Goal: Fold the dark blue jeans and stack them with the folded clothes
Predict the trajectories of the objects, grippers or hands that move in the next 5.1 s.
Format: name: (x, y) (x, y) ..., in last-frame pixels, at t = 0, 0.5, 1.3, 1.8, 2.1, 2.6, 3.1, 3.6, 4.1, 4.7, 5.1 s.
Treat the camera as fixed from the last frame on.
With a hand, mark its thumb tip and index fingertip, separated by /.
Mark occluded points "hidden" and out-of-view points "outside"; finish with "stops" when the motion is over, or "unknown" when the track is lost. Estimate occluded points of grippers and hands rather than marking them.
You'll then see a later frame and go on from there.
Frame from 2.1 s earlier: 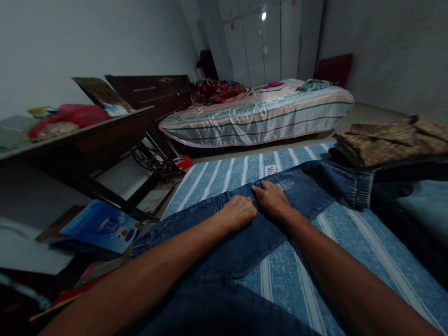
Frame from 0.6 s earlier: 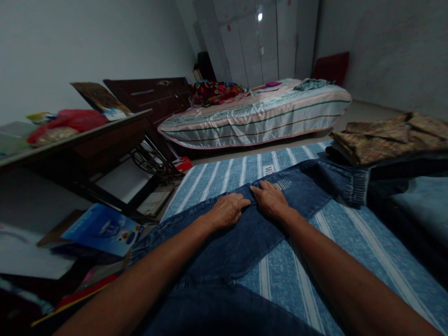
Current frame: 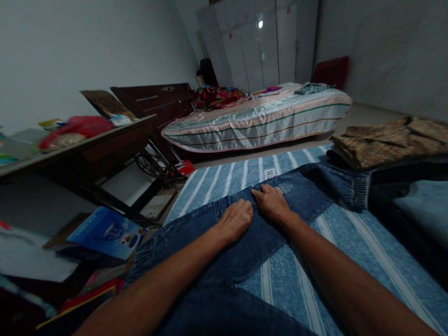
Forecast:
left hand: (249, 214)/(249, 217) (250, 213)/(254, 214) (256, 217)/(257, 216) (255, 220)/(258, 214) (255, 220)/(257, 213) (255, 221)/(258, 215) (236, 215)/(244, 212) (232, 221)/(231, 218) (228, 216)/(233, 220) (235, 213)/(236, 202) (237, 213)/(236, 200)
right hand: (258, 197)/(252, 191) (257, 198)/(252, 191) (254, 200)/(253, 192) (255, 203)/(253, 192) stops

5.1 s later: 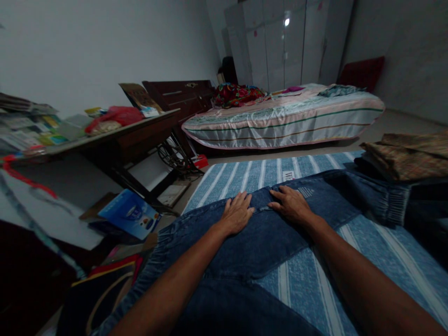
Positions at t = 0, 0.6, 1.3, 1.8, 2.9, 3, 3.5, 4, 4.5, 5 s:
left hand: (253, 209)/(252, 197) (252, 208)/(251, 196) (267, 203)/(260, 191) (268, 204)/(261, 191) unknown
right hand: (270, 203)/(270, 192) (269, 203)/(269, 192) (269, 202)/(270, 191) (270, 202)/(269, 191) (273, 200)/(270, 192) (274, 199)/(270, 191) (274, 199)/(269, 191) (276, 198)/(270, 191) (275, 198)/(271, 192) (280, 199)/(270, 195)

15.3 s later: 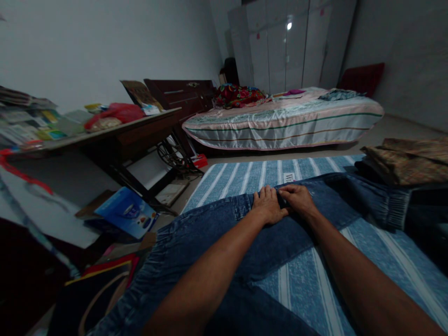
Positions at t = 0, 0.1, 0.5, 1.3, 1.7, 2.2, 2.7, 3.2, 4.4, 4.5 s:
right hand: (280, 191)/(277, 192) (280, 192)/(277, 192) (279, 192)/(276, 193) (279, 193)/(276, 194) (278, 193)/(275, 194) (279, 199)/(277, 200) (278, 200)/(274, 201) (279, 202)/(273, 201) stops

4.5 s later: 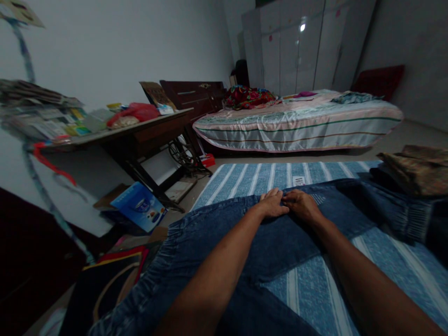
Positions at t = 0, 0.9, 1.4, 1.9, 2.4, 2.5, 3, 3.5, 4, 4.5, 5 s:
left hand: (290, 210)/(282, 193) (289, 210)/(283, 194) (289, 210)/(283, 194) (290, 213)/(284, 196) (290, 213)/(284, 195) (290, 213)/(284, 195) (290, 214)/(285, 196) (293, 217)/(285, 195) (293, 222)/(283, 192) (283, 215)/(283, 193) (282, 217)/(282, 193)
right hand: (285, 202)/(279, 201) (283, 202)/(280, 204) (284, 202)/(280, 201) (284, 203)/(280, 202) (284, 203)/(280, 202) (284, 203)/(280, 203) (284, 205)/(281, 204) (283, 206)/(280, 202) (284, 210)/(281, 201) stops

